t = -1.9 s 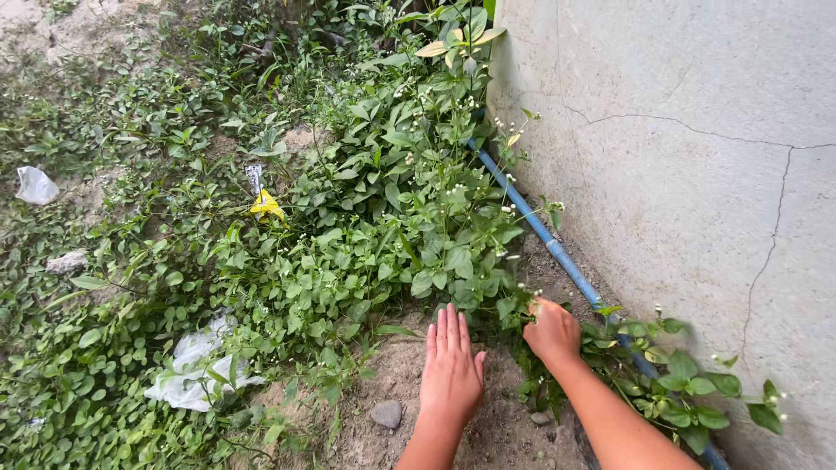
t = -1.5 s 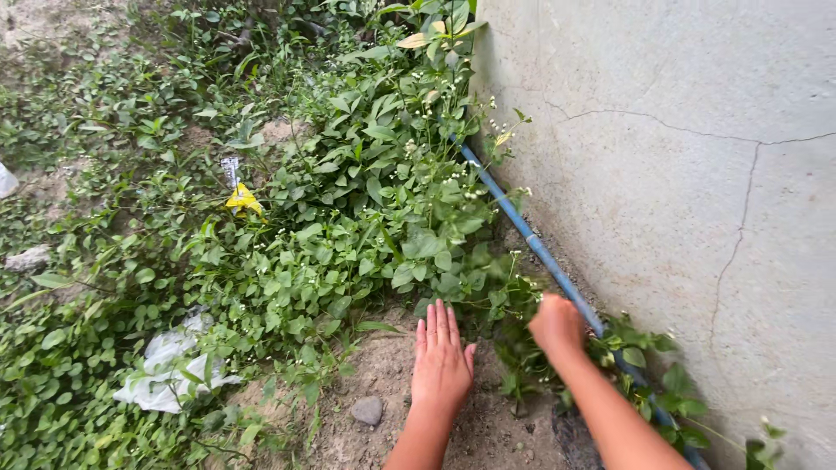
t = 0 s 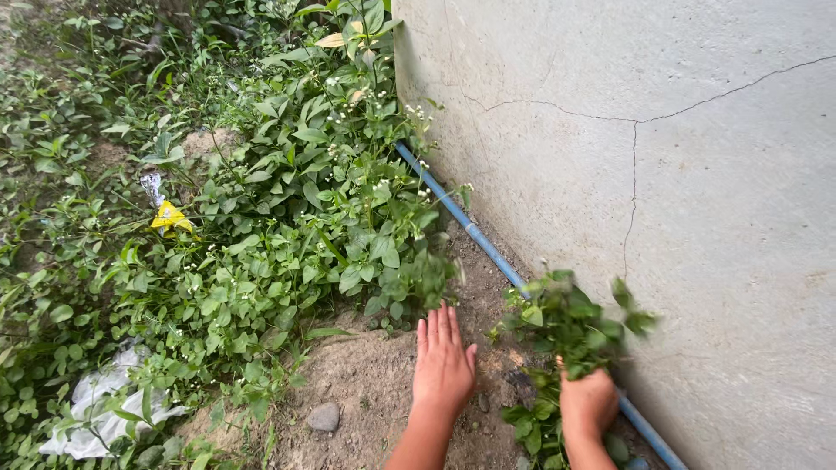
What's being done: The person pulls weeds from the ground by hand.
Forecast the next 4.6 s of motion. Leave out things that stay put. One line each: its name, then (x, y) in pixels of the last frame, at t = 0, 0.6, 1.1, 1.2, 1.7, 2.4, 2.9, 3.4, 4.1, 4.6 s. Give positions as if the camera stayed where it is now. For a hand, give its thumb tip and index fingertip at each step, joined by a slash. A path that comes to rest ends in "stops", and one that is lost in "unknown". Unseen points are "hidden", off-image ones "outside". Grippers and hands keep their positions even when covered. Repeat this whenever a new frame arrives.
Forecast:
bunch of leafy green weeds: (568, 342) (548, 323) (531, 328) (531, 330) (513, 334) (505, 341) (507, 331) (498, 325) (462, 335) (459, 339)
left hand: (474, 342)/(449, 310) (479, 348)/(453, 309) (473, 352)/(447, 316) (476, 353)/(449, 317) (473, 352)/(447, 316) (465, 354)/(437, 318) (448, 352)/(421, 318) (444, 348)/(415, 312) (415, 343)/(384, 308) (413, 342)/(380, 309)
right hand: (565, 362)/(585, 374) (567, 324)/(574, 334) (555, 332)/(557, 324) (549, 331)/(557, 313) (532, 338)/(533, 333) (522, 341)/(522, 334) (519, 337)/(523, 334) (499, 322)/(506, 320) (460, 333)/(467, 328) (462, 332)/(473, 333)

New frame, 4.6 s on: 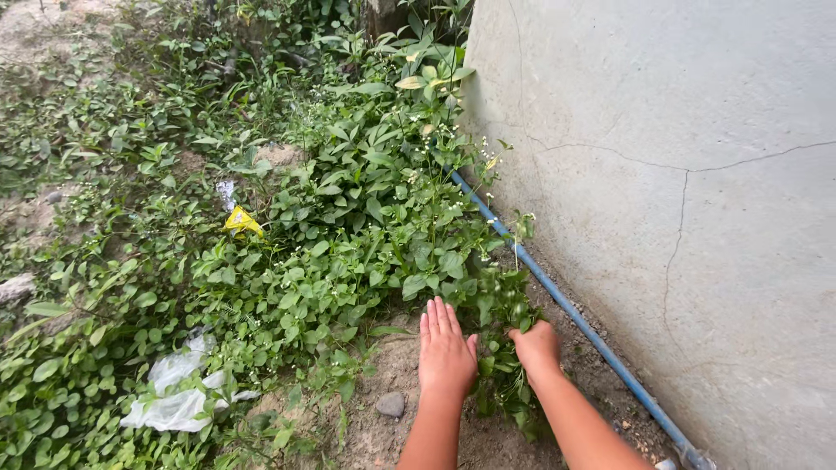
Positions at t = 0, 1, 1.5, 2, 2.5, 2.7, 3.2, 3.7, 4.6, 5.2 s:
bunch of leafy green weeds: (507, 339) (492, 343) (499, 328) (504, 329) (482, 307) (466, 319) (511, 301) (446, 313) (492, 297) (425, 304)
left hand: (472, 334)/(444, 303) (417, 348)/(382, 321) (414, 341)/(382, 315) (444, 348)/(418, 313) (451, 359)/(421, 319) (451, 359)/(427, 320) (456, 363)/(421, 317) (433, 365)/(436, 334) (452, 368)/(404, 317) (448, 365)/(422, 319)
right hand: (511, 333)/(519, 335) (497, 337)/(513, 341) (507, 335)/(522, 343) (495, 325)/(501, 315) (473, 324)/(471, 300) (483, 333)/(489, 323) (514, 306)/(515, 299) (467, 333)/(463, 329) (464, 336)/(484, 315) (449, 335)/(458, 330)

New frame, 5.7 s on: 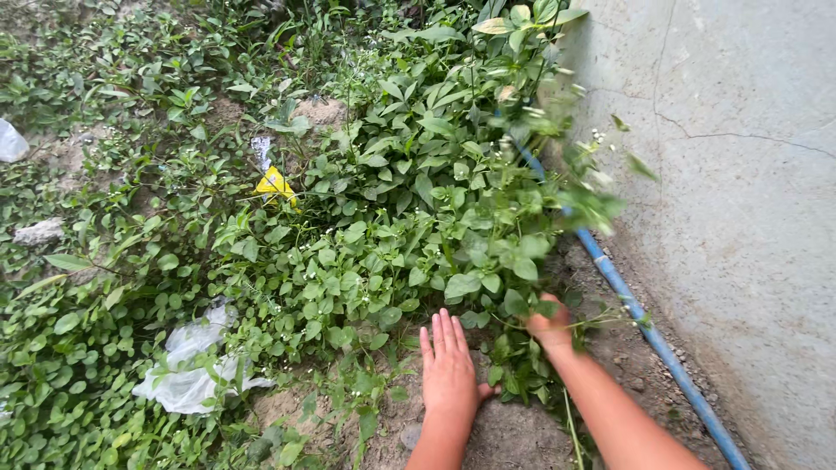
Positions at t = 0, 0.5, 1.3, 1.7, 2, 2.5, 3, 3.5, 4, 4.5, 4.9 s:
bunch of leafy green weeds: (538, 274) (467, 271) (472, 264) (526, 276) (531, 275) (465, 295) (430, 280) (355, 330) (338, 348) (328, 337) (314, 372)
left hand: (494, 394)/(450, 316) (495, 371)/(447, 308) (492, 375)/(445, 297) (478, 365)/(435, 297) (463, 383)/(415, 311) (462, 390)/(418, 321) (381, 329)/(344, 302) (309, 379)/(265, 357) (300, 398)/(266, 378) (301, 404)/(264, 384) (297, 420)/(275, 405)
right hand: (523, 304)/(533, 301) (482, 308)/(487, 300) (485, 301)/(491, 305) (530, 302)/(544, 310) (540, 322)/(568, 320) (518, 356)/(516, 350) (451, 353)/(465, 340) (402, 394)/(395, 387) (401, 390)/(401, 384) (389, 385)/(388, 366) (376, 415)/(373, 412)

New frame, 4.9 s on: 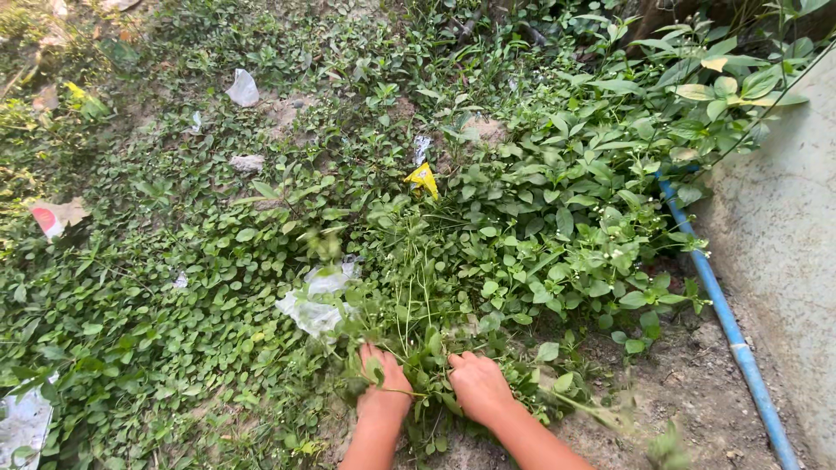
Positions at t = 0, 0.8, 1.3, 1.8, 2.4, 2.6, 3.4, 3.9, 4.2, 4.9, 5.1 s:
bunch of leafy green weeds: (425, 333) (433, 324) (429, 334) (422, 344) (424, 334) (440, 307) (426, 255) (417, 332) (410, 339) (428, 363) (414, 367)
left hand: (400, 366)/(385, 348) (415, 374)/(390, 341) (403, 381)/(385, 346) (395, 377)/(369, 348) (394, 382)/(369, 350) (393, 381)/(369, 351) (368, 383)/(352, 348) (374, 384)/(357, 355) (364, 362)/(347, 335) (299, 304)/(271, 282) (292, 346)/(258, 329)
right hand: (466, 390)/(463, 387) (458, 391)/(469, 376) (466, 387)/(463, 382) (455, 378)/(454, 378) (462, 377)/(460, 370) (460, 362)/(470, 347) (439, 309)/(463, 300) (438, 388)/(435, 385) (433, 394)/(433, 388) (465, 392)/(466, 379) (451, 404)/(452, 393)

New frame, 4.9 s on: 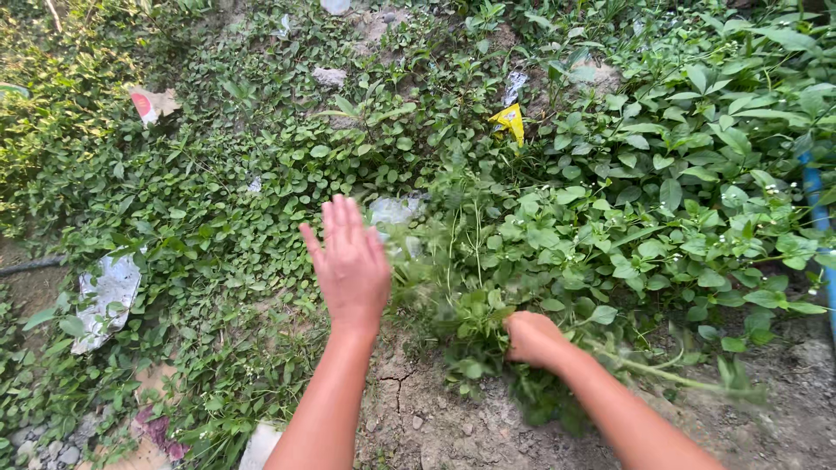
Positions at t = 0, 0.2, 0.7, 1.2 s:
bunch of leafy green weeds: (481, 313) (466, 314) (471, 290) (445, 321)
left hand: (374, 228)/(349, 200) (360, 268)/(329, 245) (375, 329)/(350, 319) (379, 344)/(352, 340)
right hand: (513, 350)/(517, 338) (497, 358)/(500, 347) (487, 328)/(503, 324) (486, 364)/(484, 357)

